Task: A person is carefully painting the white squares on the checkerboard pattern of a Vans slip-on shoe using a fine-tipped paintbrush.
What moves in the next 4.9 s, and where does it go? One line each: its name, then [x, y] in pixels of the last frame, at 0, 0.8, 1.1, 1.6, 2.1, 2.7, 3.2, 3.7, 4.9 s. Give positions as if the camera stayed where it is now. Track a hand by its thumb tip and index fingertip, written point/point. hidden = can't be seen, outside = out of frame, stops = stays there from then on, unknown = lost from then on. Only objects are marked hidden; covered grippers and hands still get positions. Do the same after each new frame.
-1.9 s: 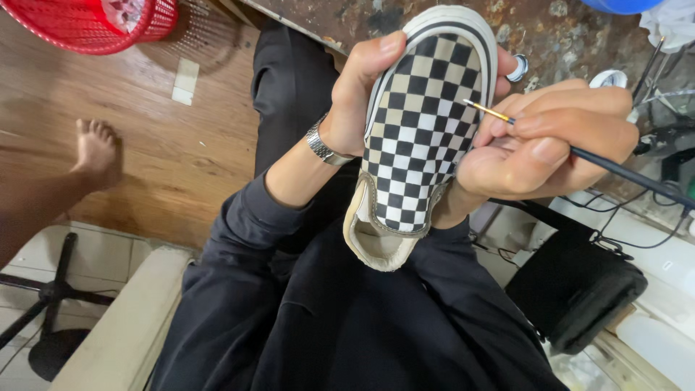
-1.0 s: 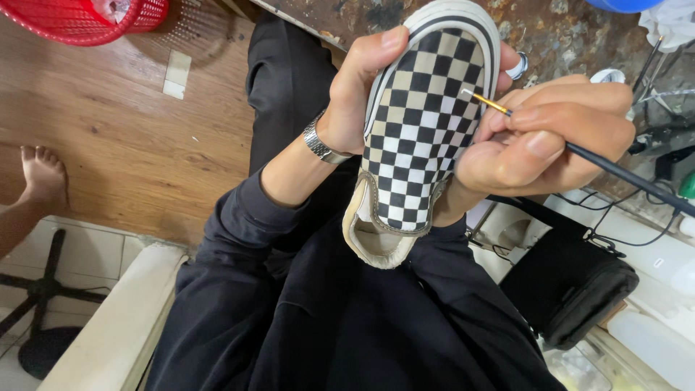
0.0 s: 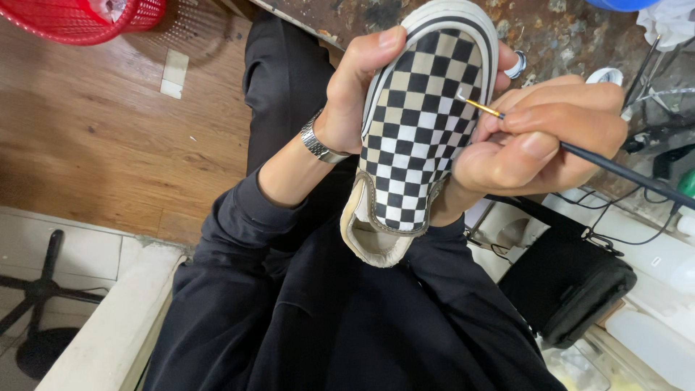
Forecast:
checkerboard slip-on shoe: [416, 131] [416, 131] [416, 131] [416, 130] [412, 138] [417, 137] [429, 145] [417, 145] [418, 142]
fine-tipped paintbrush: [578, 151] [576, 144] [577, 144] [579, 143] [618, 107] [612, 98] [632, 134] [622, 141] [608, 136]
left hand: [396, 41]/[434, 69] [394, 39]/[444, 65] [395, 36]/[442, 69] [395, 38]/[437, 70] [377, 55]/[401, 78] [378, 55]/[413, 69] [407, 40]/[444, 64] [378, 71]/[403, 53] [392, 42]/[417, 73]
right hand: [553, 141]/[526, 123] [552, 138]/[527, 117] [554, 138]/[528, 117] [556, 135]/[531, 115] [590, 98]/[568, 91] [568, 82]/[550, 79] [620, 131]/[611, 105] [616, 134]/[563, 125] [594, 128]/[547, 121]

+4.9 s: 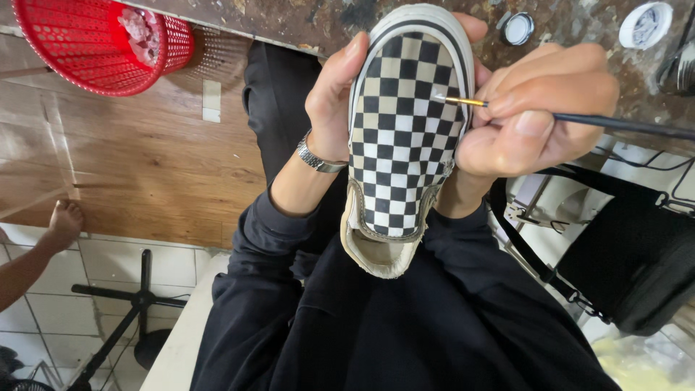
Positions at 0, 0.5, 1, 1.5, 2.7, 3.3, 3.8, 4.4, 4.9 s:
checkerboard slip-on shoe: [404, 140] [403, 140] [403, 140] [402, 141] [401, 139] [407, 126] [417, 122] [419, 123] [408, 122]
fine-tipped paintbrush: [570, 117] [568, 118] [566, 119] [563, 122] [564, 116] [645, 65] [628, 52] [557, 174] [498, 186]
left hand: [359, 46]/[388, 72] [354, 76]/[366, 54] [352, 75]/[368, 52] [354, 56]/[386, 60] [355, 49]/[393, 61] [343, 57]/[399, 64] [339, 63]/[437, 24] [336, 68]/[443, 19] [333, 70]/[432, 27]
right hand: [544, 114]/[508, 108] [537, 117]/[504, 107] [537, 121]/[503, 105] [530, 125]/[498, 112] [533, 108]/[502, 100] [594, 50]/[576, 43] [573, 40]/[554, 37] [572, 159]/[556, 139] [482, 158]/[475, 146]

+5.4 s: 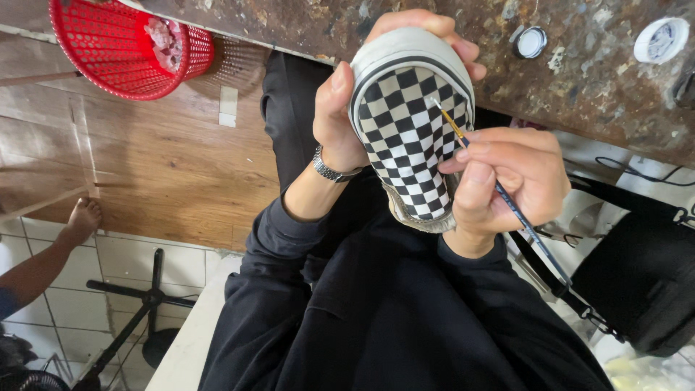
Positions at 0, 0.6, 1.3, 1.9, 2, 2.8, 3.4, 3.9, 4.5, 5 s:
checkerboard slip-on shoe: [415, 129] [414, 129] [414, 130] [405, 122] [410, 112] [444, 116] [433, 121] [413, 115] stops
fine-tipped paintbrush: [501, 190] [500, 190] [501, 190] [632, 146] [624, 126] [607, 96] [595, 186] [515, 183] stops
left hand: [339, 80]/[399, 56] [335, 86]/[371, 79] [329, 92]/[350, 100] [322, 109]/[398, 40] [317, 117]/[399, 26] [351, 127]/[426, 64] [350, 119]/[419, 63] [326, 110]/[399, 55] stops
right hand: [484, 159]/[476, 153] [477, 161]/[475, 149] [476, 157]/[475, 147] [643, 119]/[637, 111] [619, 92]/[622, 80] [580, 65]/[564, 61] [590, 174]/[564, 151] [489, 164]/[477, 156] [483, 162]/[466, 150] [481, 159]/[465, 148]

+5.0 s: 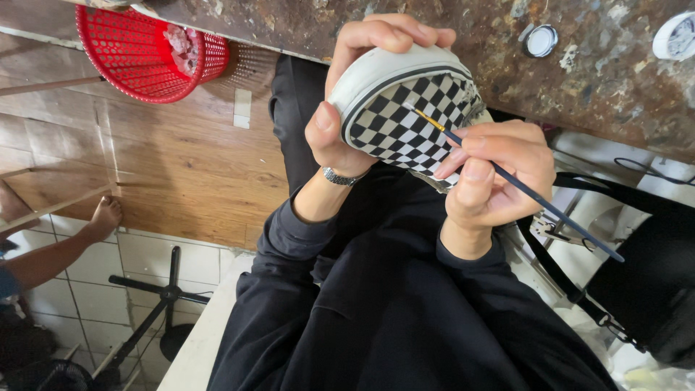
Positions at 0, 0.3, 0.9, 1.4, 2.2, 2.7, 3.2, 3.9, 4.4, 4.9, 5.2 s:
fine-tipped paintbrush: [517, 182] [516, 183] [516, 178] [518, 181] [517, 183] [516, 183] [516, 182] [525, 183] [522, 182] [518, 182] [626, 154]
right hand: [485, 160]/[471, 148] [480, 161]/[469, 149] [485, 156]/[473, 144] [485, 160]/[475, 146] [479, 162]/[470, 150] [481, 162]/[469, 152] [481, 160]/[471, 152] [485, 160]/[472, 152] [486, 161]/[471, 154] [482, 160]/[472, 154] [616, 133]/[608, 131]

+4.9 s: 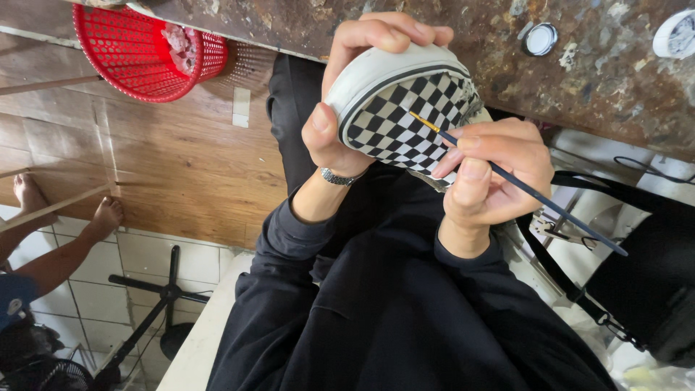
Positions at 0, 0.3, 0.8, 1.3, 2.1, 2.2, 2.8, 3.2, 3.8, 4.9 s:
checkerboard slip-on shoe: [410, 113] [415, 117] [440, 119] [436, 120] [419, 121] stops
fine-tipped paintbrush: [517, 181] [626, 153] [606, 106] [624, 120] [528, 180] [527, 179] [525, 180] [524, 179] [522, 182] [521, 184]
left hand: [326, 116]/[399, 56] [321, 116]/[392, 55] [340, 116]/[414, 62] [341, 116]/[412, 63] [333, 115]/[409, 63] [333, 115]/[408, 63] [332, 117]/[407, 65] [332, 117]/[403, 66] stops
right hand: [480, 160]/[470, 154] [616, 132]/[608, 130] [582, 83]/[574, 76] [610, 97]/[607, 87] [494, 160]/[477, 150] [491, 158]/[479, 149] [492, 159]/[476, 150] [490, 157]/[476, 149] [486, 162]/[474, 151] [482, 162]/[469, 155]

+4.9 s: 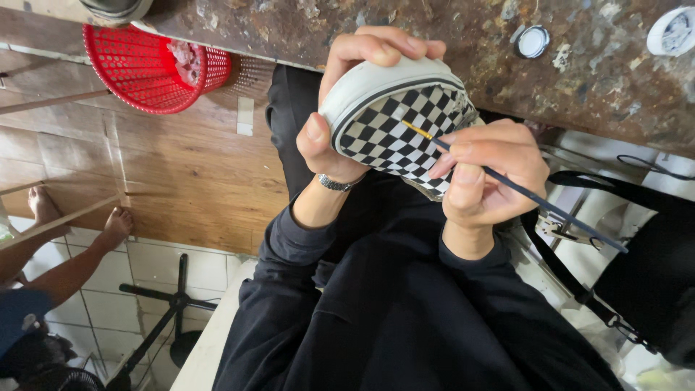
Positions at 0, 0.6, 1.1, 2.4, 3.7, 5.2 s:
checkerboard slip-on shoe: [404, 126] [401, 126] [380, 171] [424, 118] [359, 77] [370, 98]
fine-tipped paintbrush: [513, 185] [512, 182] [663, 176] outside [654, 82] [466, 165]
left hand: [319, 124]/[389, 72] [318, 123]/[387, 70] [263, 69]/[354, 60] [331, 140]/[398, 106] [293, 107]/[302, 36] [295, 115]/[327, 125]
right hand: [473, 164]/[461, 157] [476, 159]/[466, 152] [667, 194]/[664, 175] outside [614, 63]/[605, 58] [437, 155]/[424, 165]

